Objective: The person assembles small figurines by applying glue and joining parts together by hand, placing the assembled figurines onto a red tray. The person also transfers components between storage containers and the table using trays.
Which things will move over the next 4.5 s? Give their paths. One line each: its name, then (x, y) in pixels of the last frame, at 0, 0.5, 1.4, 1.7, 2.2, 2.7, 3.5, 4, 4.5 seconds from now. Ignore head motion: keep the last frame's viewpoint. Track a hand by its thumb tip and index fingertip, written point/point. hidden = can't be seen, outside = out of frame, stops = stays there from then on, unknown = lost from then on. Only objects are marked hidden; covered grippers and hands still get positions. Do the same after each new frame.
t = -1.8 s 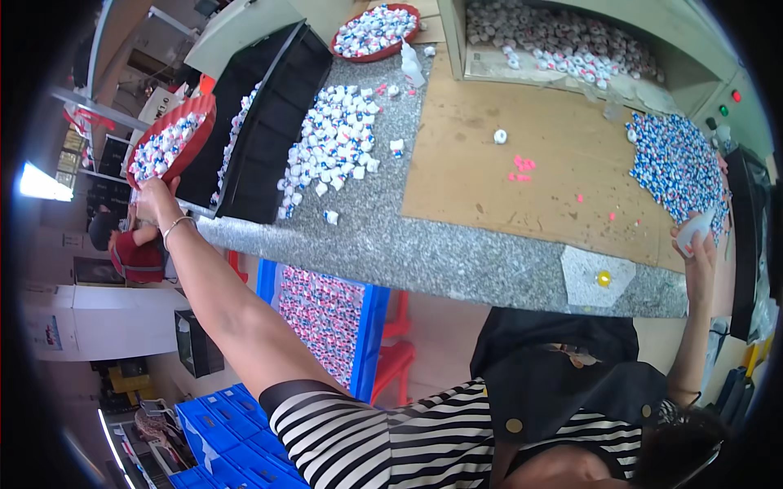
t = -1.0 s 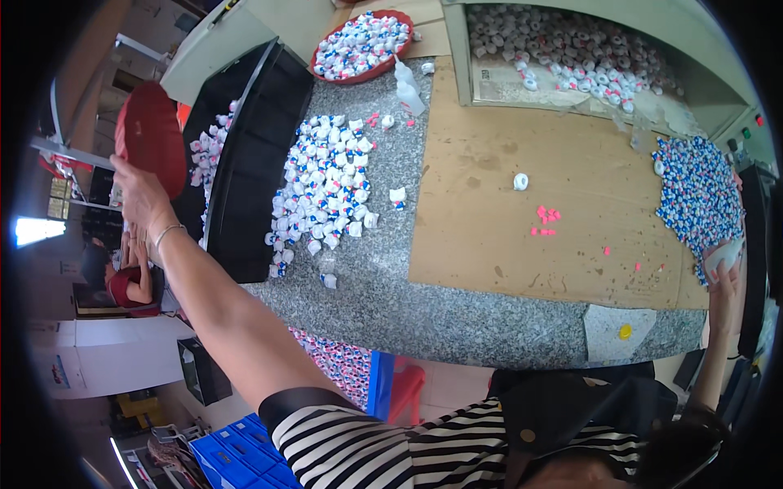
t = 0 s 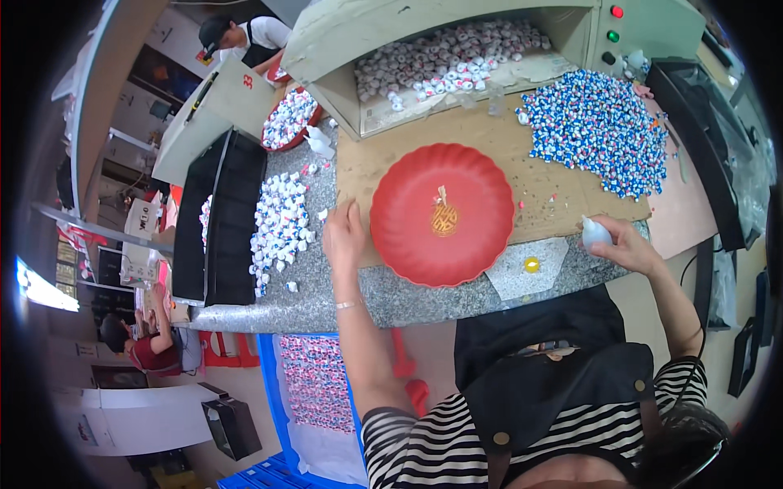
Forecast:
red scalloped tray: (442, 215) (450, 218) (425, 195) stops
translucent glue bottle: (595, 233) (580, 241) (565, 256) (554, 257) (549, 256) (548, 257) (696, 204) stops
white figurine head: hidden hidden (453, 267) (467, 279) (465, 275) (461, 272) (450, 230) (438, 233) (476, 230)
left hand: (350, 214)/(354, 204) (384, 167)/(387, 166) (462, 273)/(460, 253) (471, 287)/(467, 262) (462, 283)/(465, 261) (460, 279)/(462, 259) (449, 237)/(454, 219) (441, 237)/(442, 218) (478, 237)/(477, 216)
right hand: (590, 252)/(583, 230) (579, 258)/(571, 237) (566, 269)/(561, 247) (562, 270)/(563, 251) (567, 263)/(563, 249) (567, 262)/(563, 249) (689, 202)/(692, 195) (683, 237)/(689, 230) (531, 159)/(529, 157)

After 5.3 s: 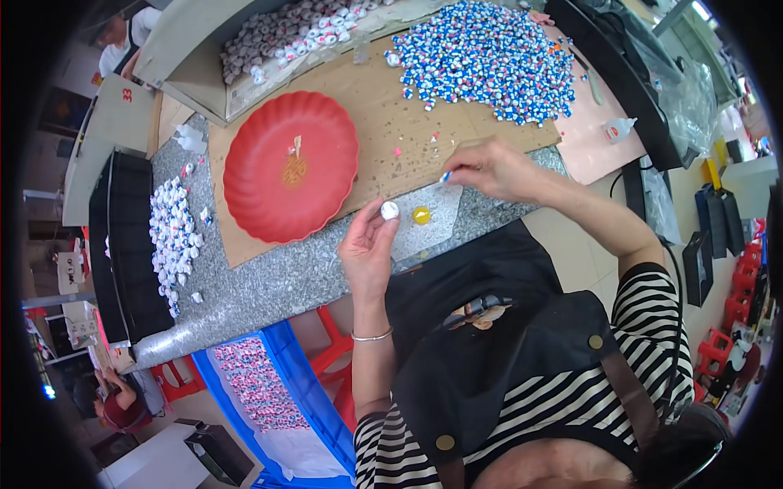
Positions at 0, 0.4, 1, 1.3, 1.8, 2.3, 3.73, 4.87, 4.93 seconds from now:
white figurine head: (389, 210) (361, 218) (381, 219) (411, 219) (408, 219) (311, 203) (276, 224) stops
small blue figurine body: (444, 178) (434, 191) (419, 209) (422, 206) (418, 217) (317, 197) (284, 222) stops
left hand: (394, 223)/(379, 198) (367, 229)/(352, 208) (389, 230)/(373, 209) (415, 230)/(403, 209) (403, 222)/(417, 203) (312, 207)/(306, 198) (245, 379)/(248, 373) outside outside
right hand: (455, 182)/(450, 173) (440, 218)/(435, 214) (434, 216)/(431, 209) (430, 206)/(425, 204) (428, 220)/(418, 214) (359, 143)/(357, 120) (419, 89)/(389, 79) (389, 189)/(367, 178) (396, 248)/(367, 236)

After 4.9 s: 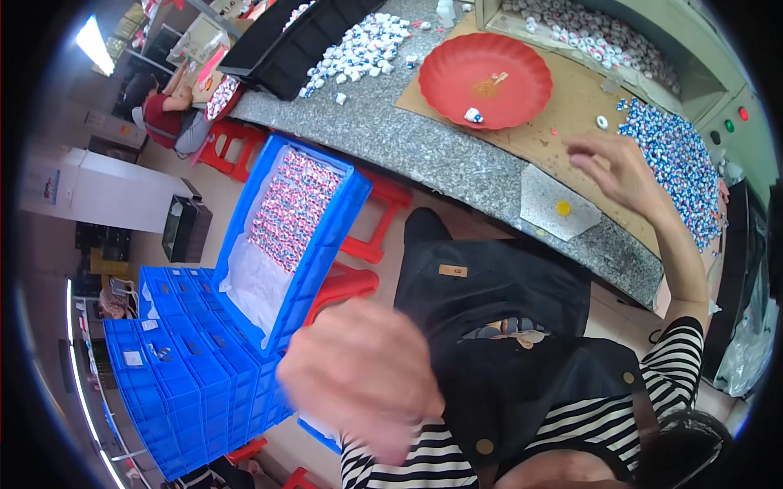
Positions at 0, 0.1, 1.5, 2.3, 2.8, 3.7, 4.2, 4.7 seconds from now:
white and blue figurine: (340, 98) (340, 98) (340, 98) (340, 98) (340, 98) (347, 103) (354, 89) hidden
left hand: (405, 446)/(418, 423) (361, 482)/(340, 471) (401, 151)/(402, 141) (434, 109)/(421, 84) (420, 100)/(412, 88) (352, 107)/(339, 96) (359, 95)/(350, 87) (364, 96)/(364, 76)
right hand: (582, 163)/(575, 145) (571, 185)/(563, 162) (616, 111)/(616, 105) (604, 74)/(614, 55) (596, 79)/(601, 54) (620, 116)/(621, 86) (629, 126)/(628, 96) (649, 147)/(650, 114)

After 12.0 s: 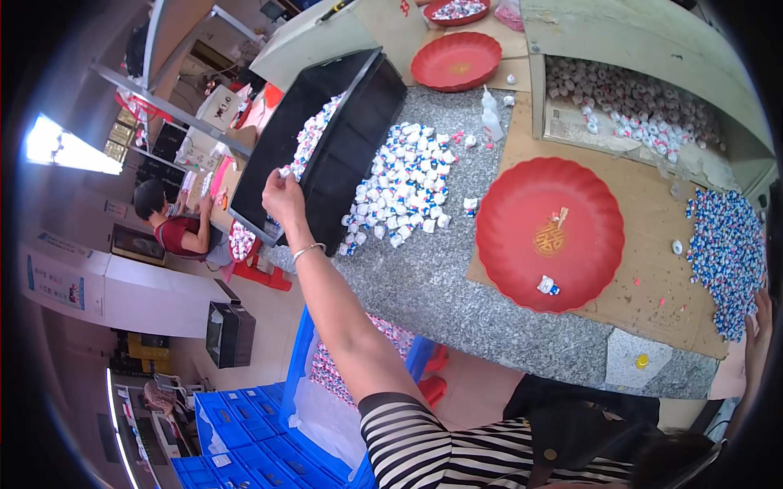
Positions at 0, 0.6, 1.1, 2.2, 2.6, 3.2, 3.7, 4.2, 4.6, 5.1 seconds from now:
white and blue figurine: (285, 172) (444, 158) (442, 169) (404, 158) (408, 161) hidden hidden hidden hidden hidden
left hand: (289, 175)/(277, 170) (444, 166)/(441, 154) (446, 179)/(440, 163) (405, 162)/(399, 148) (407, 169)/(405, 153) (404, 178)/(401, 157) (592, 226)/(602, 207) (616, 216)/(609, 201) (580, 109)/(557, 105) (615, 113)/(603, 111)
right hand: (753, 319)/(758, 296) (745, 329)/(750, 306) (742, 329)/(746, 308) (740, 332)/(745, 309) (740, 334)/(745, 308) (733, 341)/(741, 316) (705, 301)/(709, 273) (689, 135)/(689, 133) (673, 116)/(678, 122) (687, 119)/(691, 116)

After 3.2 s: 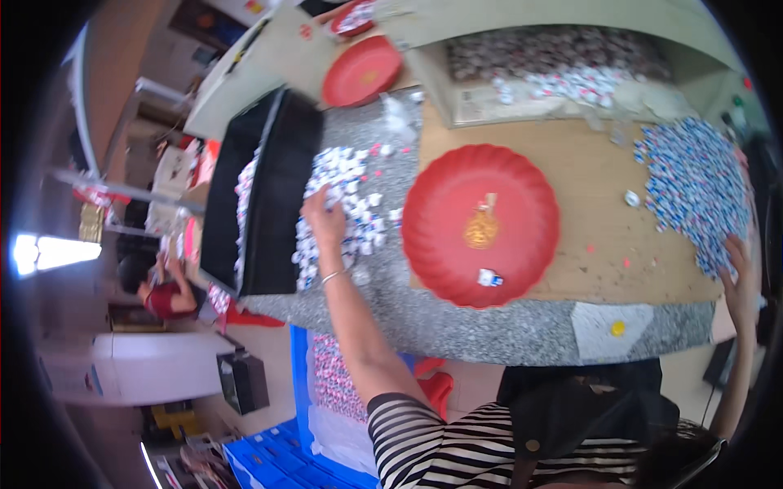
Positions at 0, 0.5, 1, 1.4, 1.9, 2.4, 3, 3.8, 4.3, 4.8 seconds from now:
white figurine head: (631, 198) (631, 198) (631, 198) (631, 198) (631, 198) (631, 198) (631, 198) (631, 198) (631, 198) (620, 254)
bunch of white figurine heads: hidden (573, 81) (573, 81) (573, 81) (576, 82) (583, 82) (584, 116) (605, 186) (606, 185) (602, 180)
left hand: (336, 205)/(327, 186) (498, 211)/(501, 189) (549, 181)/(538, 168) (487, 82)/(462, 86) (526, 72)/(515, 75) (536, 61)/(526, 65) (559, 80)/(557, 80) (581, 149)/(569, 132) (570, 163)/(555, 145) (622, 268)/(631, 251)
right hand: (726, 272)/(728, 243) (672, 247)/(669, 215) (615, 68)/(616, 66) (595, 54)/(605, 58) (614, 52)/(619, 47) (617, 45)/(622, 48) (582, 75)/(575, 76) (595, 138)/(586, 127) (633, 162)/(625, 150) (650, 220)/(651, 215)

